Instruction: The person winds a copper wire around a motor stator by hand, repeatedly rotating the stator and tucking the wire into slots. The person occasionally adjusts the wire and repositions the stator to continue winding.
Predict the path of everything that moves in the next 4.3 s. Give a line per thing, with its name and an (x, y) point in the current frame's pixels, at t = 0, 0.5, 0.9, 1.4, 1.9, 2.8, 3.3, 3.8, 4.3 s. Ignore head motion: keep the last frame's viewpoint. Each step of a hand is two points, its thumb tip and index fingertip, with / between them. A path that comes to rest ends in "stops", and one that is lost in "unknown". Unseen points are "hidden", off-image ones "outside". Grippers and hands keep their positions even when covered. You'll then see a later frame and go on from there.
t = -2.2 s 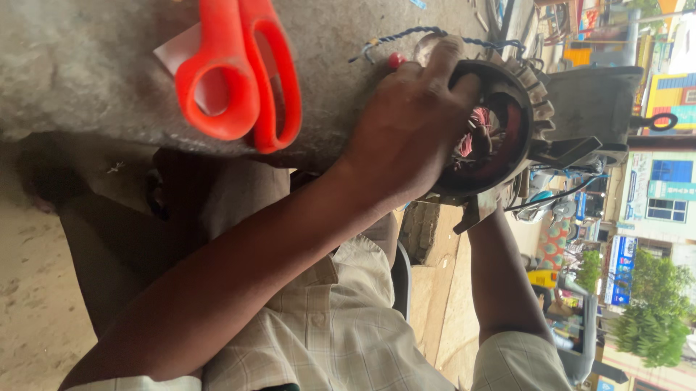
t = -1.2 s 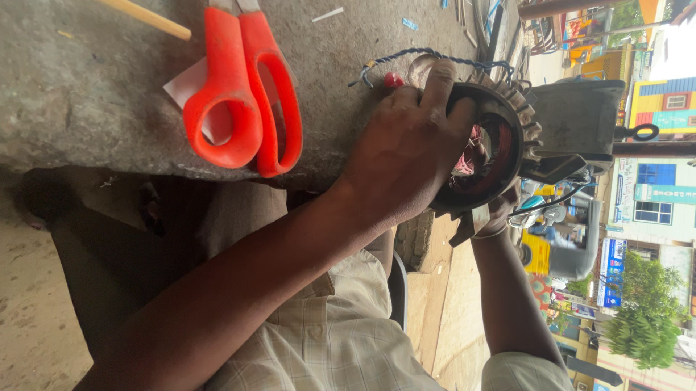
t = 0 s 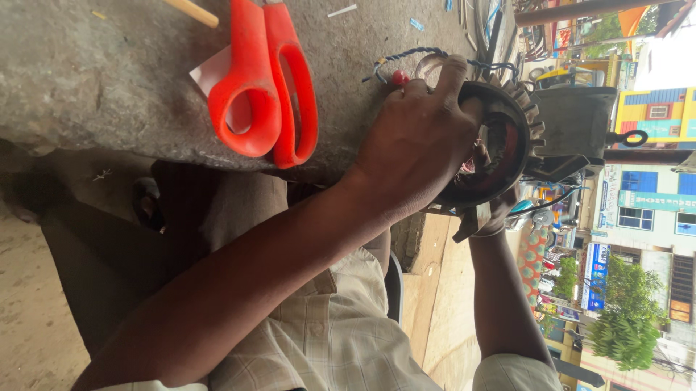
green finned motor stator with copper winding: (492, 146) (493, 145) (494, 145) (493, 144) (483, 151) (478, 144) (491, 139) (494, 142) (496, 144)
left hand: (456, 131)/(450, 114) (453, 133)/(443, 107) (451, 130)/(447, 111) (456, 125)/(444, 116) (443, 119)/(441, 108) (453, 127)/(449, 107) (457, 120)/(464, 108) (449, 132)/(465, 107) (455, 122)/(468, 101)
right hand: (471, 182)/(505, 147) (456, 150)/(495, 121) (471, 151)/(505, 117) (505, 160)/(511, 122) (487, 127)/(497, 113) unknown

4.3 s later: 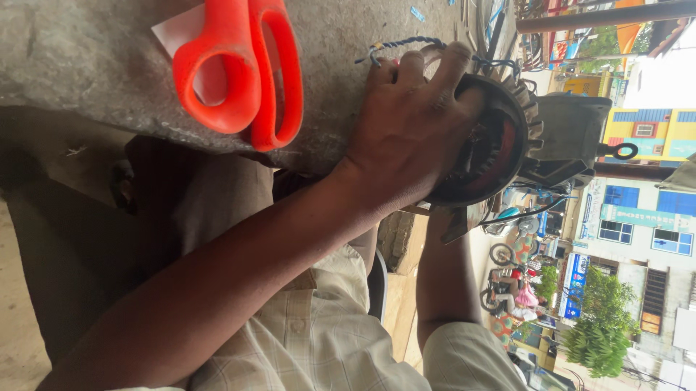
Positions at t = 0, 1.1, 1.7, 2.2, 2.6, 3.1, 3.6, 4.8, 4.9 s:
left hand: (448, 117)/(463, 95) (441, 123)/(461, 105) (453, 124)/(470, 110) (452, 126)/(475, 108) (448, 127)/(481, 100) (449, 129)/(476, 109) (454, 132)/(471, 115) (445, 115)/(438, 112) (457, 123)/(432, 127)

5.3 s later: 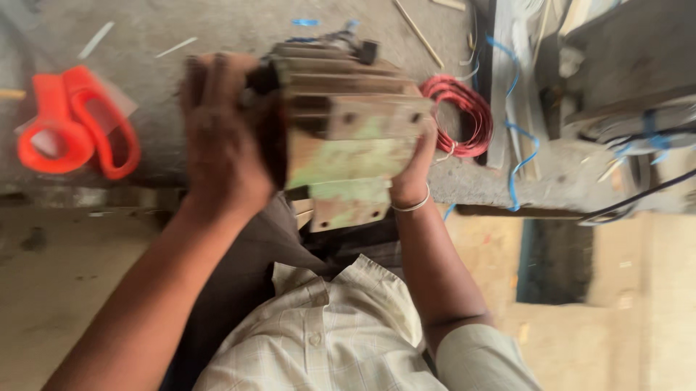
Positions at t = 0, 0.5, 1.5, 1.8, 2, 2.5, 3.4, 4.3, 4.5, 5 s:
green finned motor stator with copper winding: (346, 130) (268, 135) (277, 132) (275, 128) (276, 128) (260, 131) (315, 135) (313, 134) (305, 132) (296, 129)
left hand: (293, 108)/(285, 90) (222, 101)/(223, 89) (217, 127)/(211, 117) (221, 129)/(214, 120) (224, 128)/(215, 118) (231, 124)/(222, 113) (311, 130)/(301, 100) (313, 118)/(290, 86) (301, 116)/(288, 82) (300, 113)/(290, 77)
right hand: (419, 112)/(419, 72) (357, 142)/(367, 106) (373, 132)/(371, 107) (373, 153)/(362, 130) (371, 156)/(366, 130) (350, 145)/(364, 102) (338, 139)/(350, 105) (338, 138)/(353, 100) (333, 140)/(344, 110) (328, 134)/(341, 103)

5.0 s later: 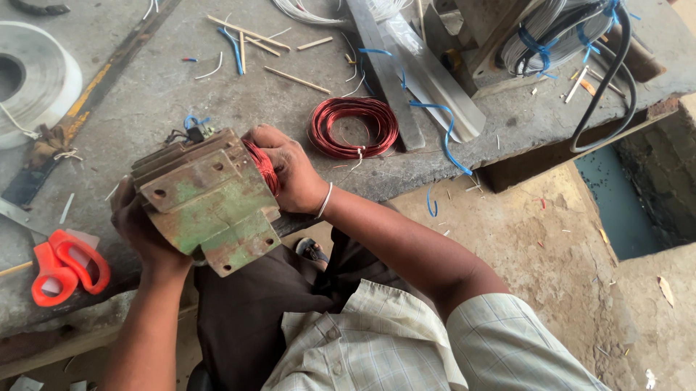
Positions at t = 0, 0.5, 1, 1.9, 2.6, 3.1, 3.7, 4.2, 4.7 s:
green finned motor stator with copper winding: (207, 198) (207, 198) (211, 196) (223, 191) (255, 171) (263, 155) (223, 190) (234, 186) (198, 178)
left hand: (199, 186)/(180, 165) (153, 183)/(166, 167) (190, 185)/(181, 167) (206, 186)/(184, 166) (171, 176)/(177, 170) (191, 196)/(171, 182) (193, 204)/(184, 189) (199, 198)/(192, 185) (201, 201)/(185, 174)
right hand: (242, 188)/(237, 162) (243, 187)/(237, 156) (229, 187)/(228, 123) (236, 186)/(222, 146) (299, 129)/(289, 116) (329, 111)/(302, 114) (294, 76)/(296, 66) (342, 104)/(331, 88) (313, 169)/(296, 159)

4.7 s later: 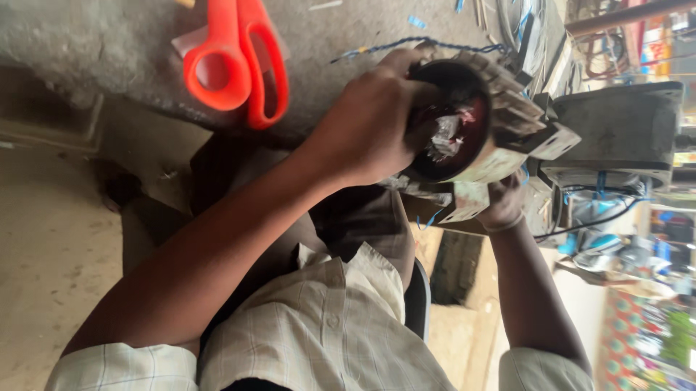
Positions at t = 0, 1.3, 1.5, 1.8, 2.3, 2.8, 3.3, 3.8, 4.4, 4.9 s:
green finned motor stator with copper winding: (473, 125) (479, 118) (482, 118) (489, 118) (486, 118) (488, 118) (484, 116) (470, 134) (402, 127) (410, 136)
left hand: (434, 136)/(452, 104) (435, 113)/(456, 74) (439, 109)/(472, 79) (447, 113)/(463, 85) (455, 108)/(470, 75) (443, 106)/(450, 81) (455, 111)/(456, 77) (436, 125)/(439, 99) (391, 116)/(400, 100) (393, 79)/(395, 50)
right hand: (467, 166)/(467, 149) (477, 132)/(482, 107) (470, 137)/(471, 112) (482, 125)/(492, 96) (465, 138)/(468, 106) (475, 153)/(480, 120) (479, 165)/(488, 152) (516, 103)/(537, 75) (417, 143)/(442, 109) (418, 154)/(430, 117)

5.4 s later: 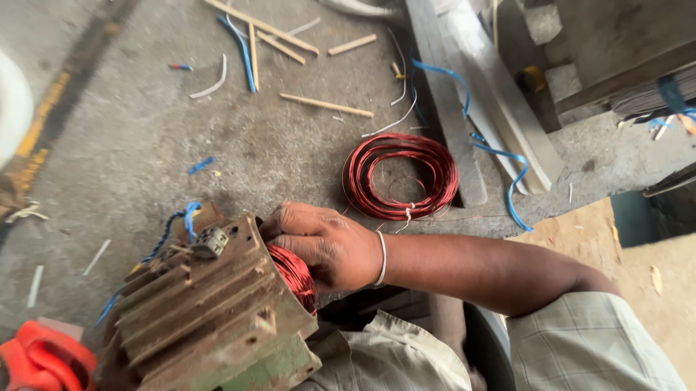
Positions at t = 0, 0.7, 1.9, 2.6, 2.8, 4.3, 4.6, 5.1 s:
green finned motor stator with copper winding: (212, 315) (205, 303) (231, 284) (207, 309) (203, 315) (269, 273) (245, 285) (263, 255)
right hand: (280, 285)/(261, 251) (270, 280)/(257, 259) (269, 264)/(270, 234) (278, 273)/(257, 238) (282, 274)/(257, 241) (329, 77)/(331, 77) (415, 206)/(407, 198) (382, 172)/(382, 129)

